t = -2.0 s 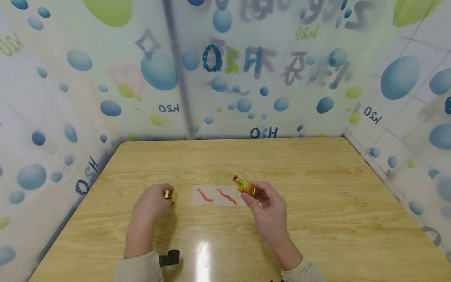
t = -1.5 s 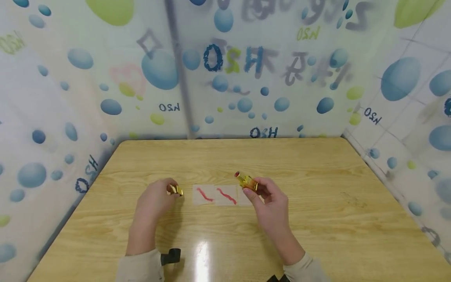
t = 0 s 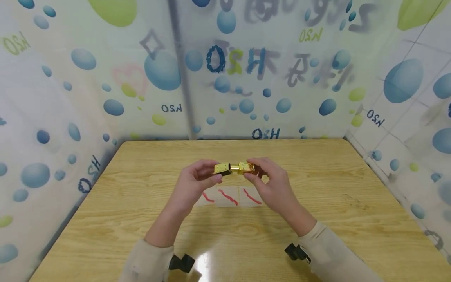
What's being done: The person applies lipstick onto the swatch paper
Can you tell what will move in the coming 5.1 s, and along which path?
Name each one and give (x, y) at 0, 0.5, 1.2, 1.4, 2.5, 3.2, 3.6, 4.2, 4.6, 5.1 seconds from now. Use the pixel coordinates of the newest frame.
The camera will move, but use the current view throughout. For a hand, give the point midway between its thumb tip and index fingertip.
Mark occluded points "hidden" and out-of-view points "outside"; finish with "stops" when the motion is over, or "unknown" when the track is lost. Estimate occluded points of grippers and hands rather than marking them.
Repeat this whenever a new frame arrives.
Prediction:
gold lipstick tube: (245, 168) (244, 168) (242, 168) (242, 169) (242, 170) (241, 171) (242, 173) (244, 174) stops
right hand: (241, 168) (242, 167) (243, 167) (243, 169) (242, 170) (242, 171) (244, 173) (245, 173) (245, 176) (244, 178)

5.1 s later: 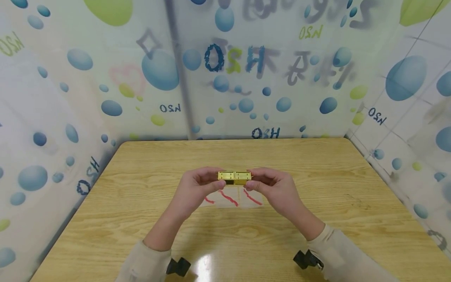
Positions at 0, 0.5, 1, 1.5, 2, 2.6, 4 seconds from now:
left hand: (222, 179) (221, 179) (222, 179) (223, 180) (223, 180) (223, 179) (224, 170)

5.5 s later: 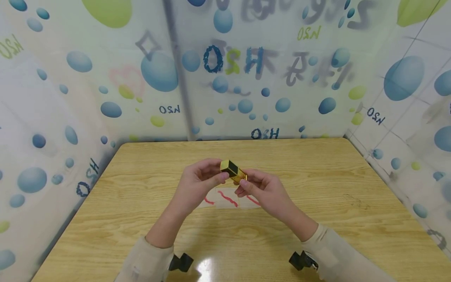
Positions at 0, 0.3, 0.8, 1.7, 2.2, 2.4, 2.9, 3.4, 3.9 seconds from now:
gold and black lipstick cap: (229, 168) (230, 168) (230, 167) (229, 167) (218, 167) (213, 167) (208, 167) (221, 169) (234, 174)
gold lipstick tube: (239, 177) (238, 178) (237, 179) (235, 179) (224, 179) (219, 179) (214, 179) (227, 182) (240, 183)
left hand: (224, 171) (225, 170) (225, 169) (223, 170) (211, 170) (207, 170) (201, 169) (214, 172) (229, 176)

